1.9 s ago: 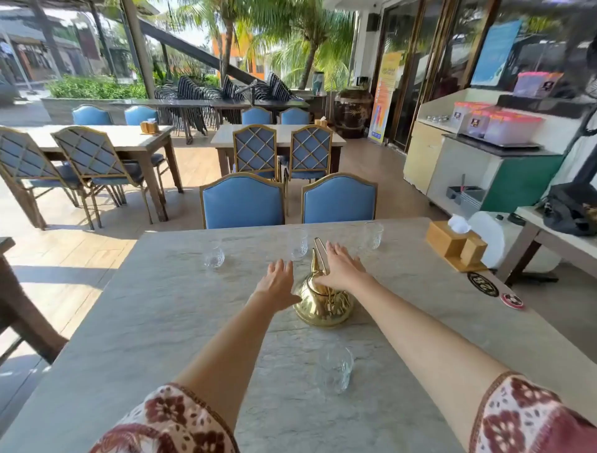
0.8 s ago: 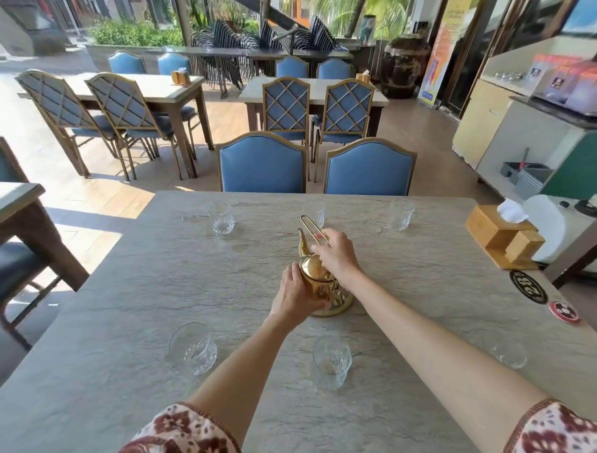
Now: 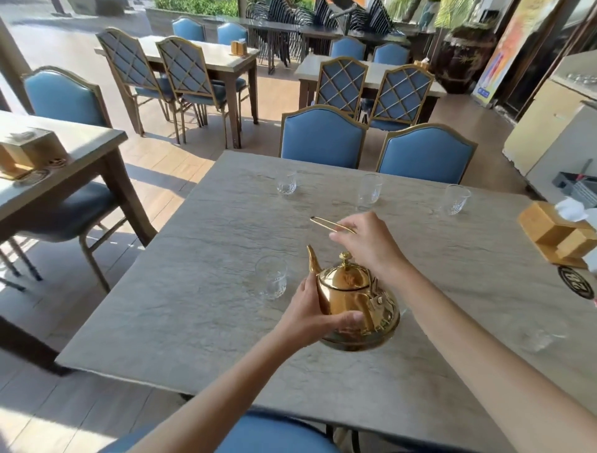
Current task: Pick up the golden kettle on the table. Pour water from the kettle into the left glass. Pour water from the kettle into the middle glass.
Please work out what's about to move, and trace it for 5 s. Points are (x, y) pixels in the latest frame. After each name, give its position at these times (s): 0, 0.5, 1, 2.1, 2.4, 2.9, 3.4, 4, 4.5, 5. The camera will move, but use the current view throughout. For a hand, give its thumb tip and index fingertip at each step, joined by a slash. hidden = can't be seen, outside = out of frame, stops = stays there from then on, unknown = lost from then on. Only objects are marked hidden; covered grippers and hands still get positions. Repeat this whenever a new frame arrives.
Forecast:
golden kettle: (354, 305) (330, 322) (325, 313) (327, 304) (326, 303) (326, 301) (328, 314) (407, 351) (457, 378) (457, 371)
left hand: (368, 316)/(328, 282) (347, 325)/(307, 311) (336, 305)/(310, 314) (333, 290)/(309, 302) (332, 286)/(307, 303) (330, 287)/(306, 302) (346, 312)/(313, 308) (424, 362)/(384, 303) (464, 367)/(422, 359) (465, 353)/(426, 359)
right hand: (330, 231)/(333, 239) (291, 253)/(305, 257) (283, 242)/(295, 251) (276, 241)/(286, 242) (275, 241)/(284, 243) (274, 239)/(284, 242) (288, 246)/(301, 252) (399, 258)/(409, 270) (420, 279)/(439, 287) (415, 275)/(432, 279)

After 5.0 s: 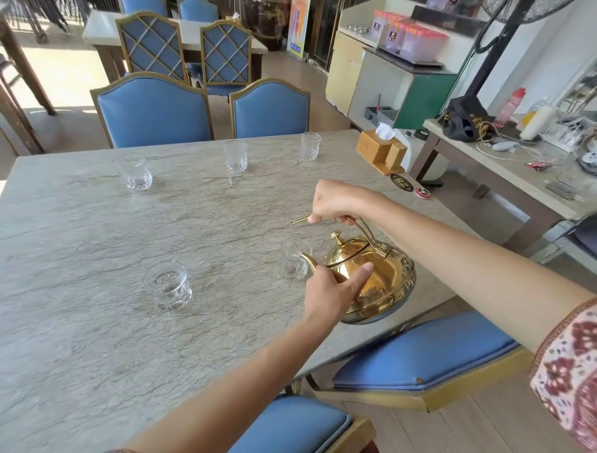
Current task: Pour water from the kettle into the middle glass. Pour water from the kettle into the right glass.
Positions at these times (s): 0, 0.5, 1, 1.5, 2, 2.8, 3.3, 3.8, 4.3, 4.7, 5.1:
golden kettle: (368, 278) (373, 274) (375, 271) (378, 269) (378, 269) (434, 266) (506, 241) (487, 226) (488, 216) (484, 211) (482, 209)
left hand: (368, 262)/(344, 282) (370, 255)/(348, 277) (372, 249)/(348, 279) (374, 248)/(349, 278) (374, 248)/(347, 278) (451, 259)/(387, 239) (517, 232)/(475, 235) (483, 215)/(466, 231) (483, 197)/(467, 223) (484, 192)/(449, 218) (482, 188)/(451, 216)
right hand: (311, 219)/(325, 215) (313, 219)/(323, 215) (312, 218)/(322, 213) (316, 213)/(325, 210) (315, 214)/(325, 210) (407, 193)/(411, 201) (461, 185)/(479, 183) (444, 180)/(456, 179) (432, 183)/(443, 179) (428, 183)/(435, 176) (425, 181)/(433, 174)

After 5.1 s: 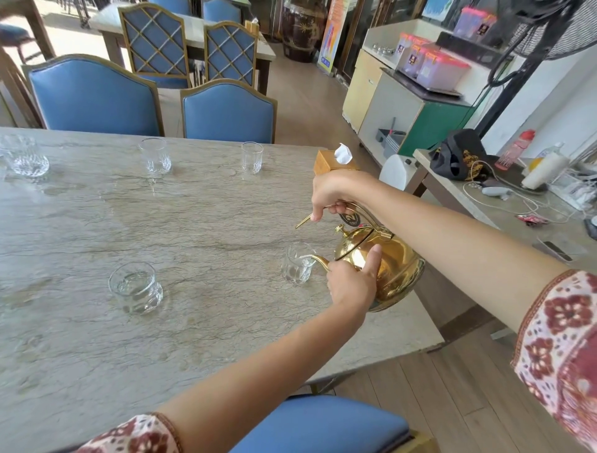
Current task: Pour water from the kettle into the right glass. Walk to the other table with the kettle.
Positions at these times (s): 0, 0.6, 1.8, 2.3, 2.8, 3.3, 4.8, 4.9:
golden kettle: (378, 268) (373, 267) (428, 281) (461, 256) (443, 193) (410, 151) (289, 101) (279, 100)
left hand: (377, 242)/(349, 268) (370, 245)/(346, 268) (425, 294)/(389, 257) (455, 271)/(421, 237) (440, 207)/(415, 185) (408, 162)/(384, 148) (289, 111)/(279, 114) (279, 110)/(270, 114)
right hand: (314, 219)/(326, 213) (312, 221)/(324, 214) (424, 244)/(432, 247) (465, 228)/(472, 231) (446, 169)/(448, 171) (409, 129)/(411, 131) (287, 79)/(287, 82) (277, 77)/(277, 80)

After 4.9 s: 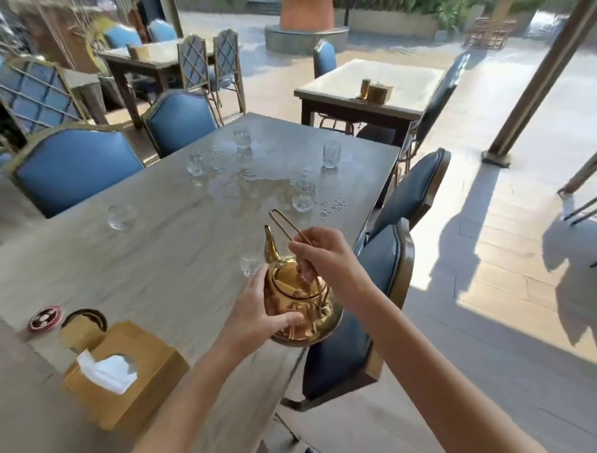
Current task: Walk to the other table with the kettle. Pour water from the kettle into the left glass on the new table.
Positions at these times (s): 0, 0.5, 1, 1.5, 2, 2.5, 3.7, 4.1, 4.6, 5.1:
golden kettle: (300, 302) (336, 238) (330, 212) (318, 207) (322, 199) (322, 194) (316, 198) (317, 199) (325, 213) (358, 168)
left hand: (299, 315)/(270, 263) (344, 237)/(292, 230) (338, 208)/(318, 215) (326, 192)/(307, 210) (328, 181)/(314, 203) (333, 170)/(304, 212) (325, 173)/(301, 207) (330, 171)/(309, 203) (341, 199)/(292, 226) (380, 146)/(327, 176)
right hand: (289, 245)/(290, 250) (296, 199)/(300, 203) (269, 195)/(269, 196) (249, 202)/(257, 198) (254, 198)/(257, 194) (257, 199)/(257, 197) (251, 208)/(253, 204) (250, 211)/(253, 207) (274, 194)/(274, 199) (304, 144)/(306, 148)

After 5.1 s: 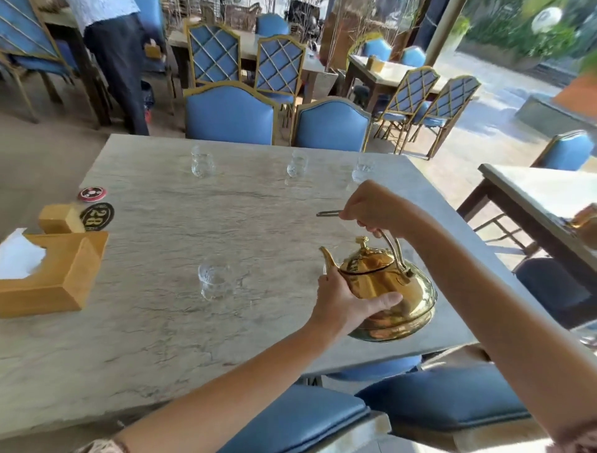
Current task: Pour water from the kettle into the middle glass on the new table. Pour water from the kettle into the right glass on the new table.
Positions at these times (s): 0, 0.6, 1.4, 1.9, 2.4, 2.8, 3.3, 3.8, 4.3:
golden kettle: (384, 293) (433, 271) (424, 260) (422, 258) (427, 259) (425, 259) (430, 280) (527, 275) (538, 254)
left hand: (417, 294)/(352, 267) (456, 257)/(413, 262) (430, 243)/(409, 264) (443, 240)/(397, 258) (446, 240)/(405, 260) (447, 241)/(405, 261) (446, 283)/(391, 261) (587, 271)/(476, 255) (596, 244)/(499, 245)
right hand: (340, 211)/(348, 218) (374, 217)/(383, 219) (357, 222)/(369, 221) (354, 222)/(366, 222) (358, 222)/(371, 222) (354, 223)/(369, 222) (394, 224)/(395, 229) (474, 220)/(478, 225) (473, 217)/(483, 215)

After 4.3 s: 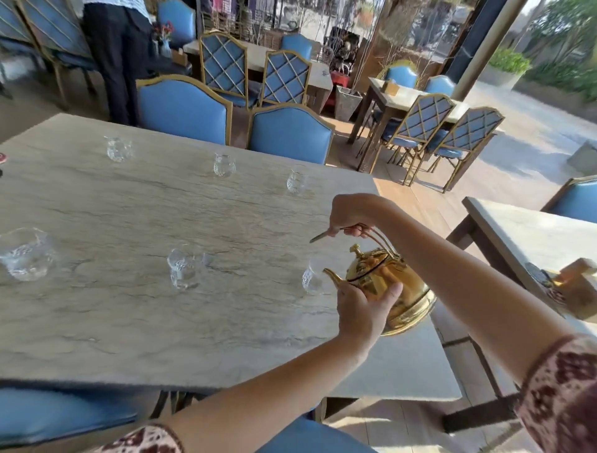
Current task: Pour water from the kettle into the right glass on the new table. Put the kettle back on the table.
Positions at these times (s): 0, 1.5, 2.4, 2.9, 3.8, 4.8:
golden kettle: (388, 290) (391, 279) (387, 273) (388, 275) (345, 268) (206, 210)
left hand: (411, 282)/(366, 274) (408, 261)/(381, 270) (409, 250)/(379, 270) (400, 263)/(378, 273) (356, 278)/(324, 242) (203, 227)/(199, 183)
right hand: (333, 234)/(341, 233) (332, 232)/(341, 232) (327, 229)/(336, 229) (328, 230)/(336, 230) (328, 187)/(331, 196) (205, 167)/(199, 170)

